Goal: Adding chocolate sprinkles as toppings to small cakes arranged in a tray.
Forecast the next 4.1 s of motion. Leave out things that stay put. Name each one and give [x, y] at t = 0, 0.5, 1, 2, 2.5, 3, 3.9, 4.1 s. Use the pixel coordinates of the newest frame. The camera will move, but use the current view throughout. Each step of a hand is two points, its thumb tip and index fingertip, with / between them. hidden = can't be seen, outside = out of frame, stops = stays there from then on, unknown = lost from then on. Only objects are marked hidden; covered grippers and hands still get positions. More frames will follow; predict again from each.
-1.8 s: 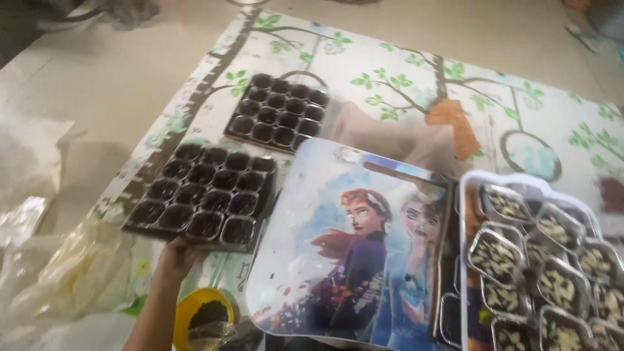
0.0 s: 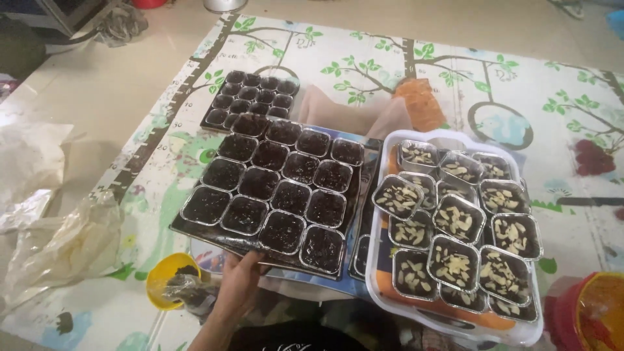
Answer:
dark baking tray of chocolate cakes in foil cups: [275, 191] [279, 194] [279, 194] [290, 194] stops
foil cake cup topped with almond slices: [398, 196] [398, 196] [398, 196] [381, 181] [420, 201] [421, 199] [414, 208] [414, 208]
foil cake cup topped with almond slices: [460, 168] [460, 168] [460, 168] [455, 186] [454, 184] [449, 182] [461, 186] [461, 186]
left hand: [259, 257]/[247, 258] [257, 267]/[258, 279] [253, 272]/[245, 272] [364, 204]/[372, 165] [408, 228]/[409, 182] [415, 231]/[415, 168] [223, 218]/[204, 179] [147, 253]/[131, 236]
right hand: [575, 335]/[578, 327] outside [494, 226]/[497, 211] [472, 192]/[469, 186] [478, 175]/[471, 169] [474, 174]/[466, 169] [512, 242]/[521, 214] [478, 291]/[478, 264]

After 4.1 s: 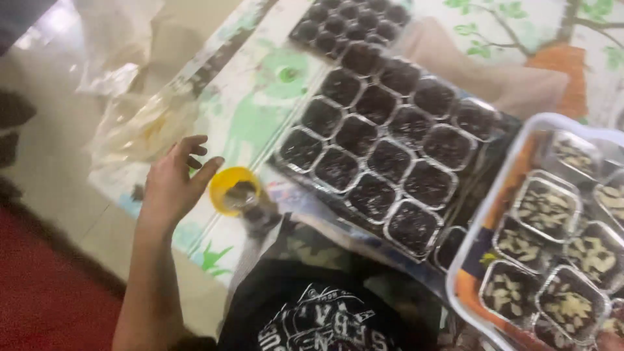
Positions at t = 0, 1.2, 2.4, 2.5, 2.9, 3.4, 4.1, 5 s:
small yellow bowl of chocolate sprinkles: [235, 191] [236, 196] [200, 156] [209, 153] [330, 205] [281, 183] [356, 223] [349, 220]
small clear plastic bag of sprinkles: [255, 211] [234, 217] hidden hidden hidden hidden hidden hidden
left hand: [219, 166]/[205, 144] [223, 214]/[213, 196] [194, 191]/[189, 140] [202, 195]/[200, 142] [296, 240]/[303, 171] [259, 222]/[257, 165] [327, 258]/[325, 188] [323, 249]/[321, 192]
right hand: [546, 319]/[560, 292] [243, 233]/[238, 216] [281, 216]/[273, 202] [284, 240]/[281, 219] [415, 275]/[408, 245] [460, 250]/[451, 223] [361, 257]/[367, 230] [432, 244]/[429, 226]

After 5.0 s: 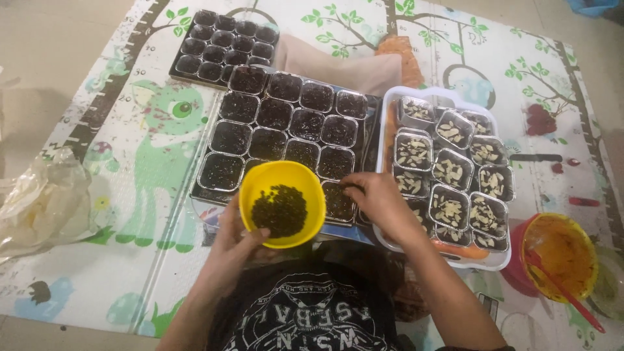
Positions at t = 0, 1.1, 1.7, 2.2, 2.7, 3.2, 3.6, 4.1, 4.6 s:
small yellow bowl of chocolate sprinkles: [282, 204] [257, 197] [255, 197] [254, 196] [253, 196] [247, 193] stops
left hand: [267, 233]/[248, 188] [242, 228]/[223, 185] [240, 229]/[222, 185] [238, 228]/[218, 184] [236, 227]/[217, 183] [232, 226]/[212, 181] stops
right hand: [349, 192]/[343, 179] [340, 197]/[334, 190] [327, 195]/[323, 186] [341, 205]/[333, 195] [349, 209]/[341, 197] [332, 203]/[325, 197] [332, 195]/[325, 187] [330, 199]/[322, 186] [352, 181]/[349, 167]

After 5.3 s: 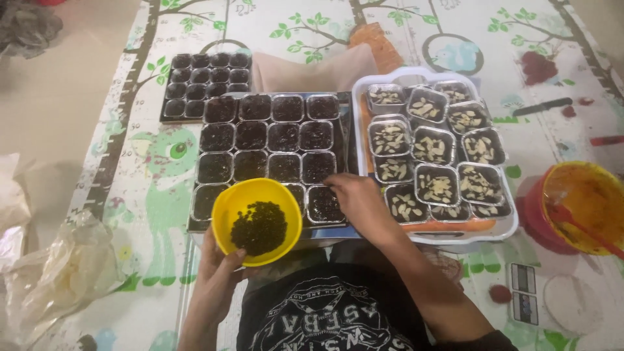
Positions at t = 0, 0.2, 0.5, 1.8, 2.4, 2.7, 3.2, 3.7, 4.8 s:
small yellow bowl of chocolate sprinkles: [256, 221] [268, 223] [259, 217] [290, 217] [257, 214] [253, 214] [250, 214] [249, 214] [280, 215]
left hand: [244, 256]/[224, 214] [253, 255]/[234, 212] [246, 251]/[225, 209] [274, 246]/[257, 211] [244, 245]/[224, 209] [240, 246]/[220, 210] [237, 246]/[217, 211] [235, 244]/[214, 210] [267, 246]/[245, 212]
right hand: [335, 189]/[325, 180] [333, 193]/[325, 180] [337, 211]/[337, 201] [309, 186]/[300, 173] [327, 151]/[321, 145] [326, 157]/[321, 146] [326, 160]/[317, 153] [321, 149]/[315, 143] [312, 171]/[305, 163]

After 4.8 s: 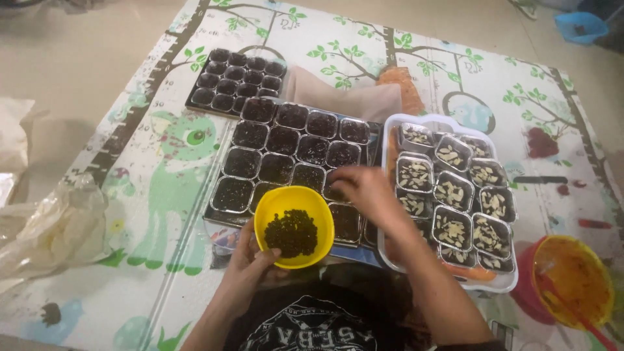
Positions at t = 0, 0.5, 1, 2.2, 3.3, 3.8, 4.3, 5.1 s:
small yellow bowl of chocolate sprinkles: [293, 226] [268, 221] [266, 221] [243, 213] stops
left hand: [276, 254]/[258, 216] [252, 250]/[234, 214] [254, 250]/[232, 211] [230, 244]/[209, 206] [228, 245]/[209, 209] [227, 246]/[205, 209] [228, 244]/[206, 207] [222, 245]/[208, 210]
right hand: [336, 190]/[330, 180] [353, 187]/[348, 182] [303, 211]/[292, 205] [311, 208]/[300, 200] [316, 214]/[307, 208] [318, 203]/[303, 198] [314, 207]/[295, 201] [313, 199]/[302, 191]

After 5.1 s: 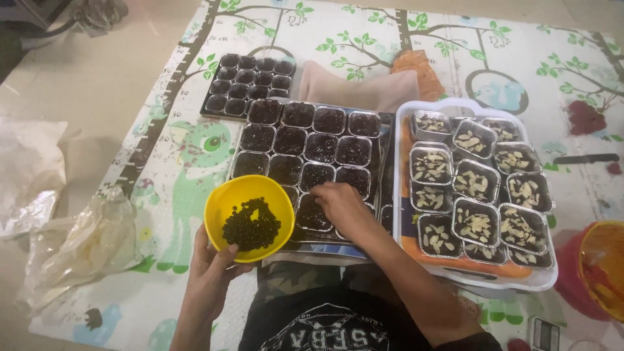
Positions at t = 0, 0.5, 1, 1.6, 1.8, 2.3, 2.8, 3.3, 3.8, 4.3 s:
small yellow bowl of chocolate sprinkles: [249, 218] [279, 222] [243, 216] [252, 220] [268, 223] [262, 229] [217, 220] stops
left hand: [233, 250]/[219, 216] [265, 250]/[245, 215] [230, 249]/[207, 216] [239, 250]/[215, 214] [255, 253]/[233, 217] [244, 251]/[235, 220] [201, 249]/[190, 220] [195, 250]/[183, 221] stops
right hand: [320, 200]/[309, 192] [300, 238]/[285, 230] [320, 209]/[311, 200] [290, 209]/[280, 200] [277, 235]/[267, 230] [261, 224]/[252, 218] [284, 200]/[274, 191] [278, 201]/[271, 192] [274, 200]/[269, 193] [281, 192]/[276, 187]

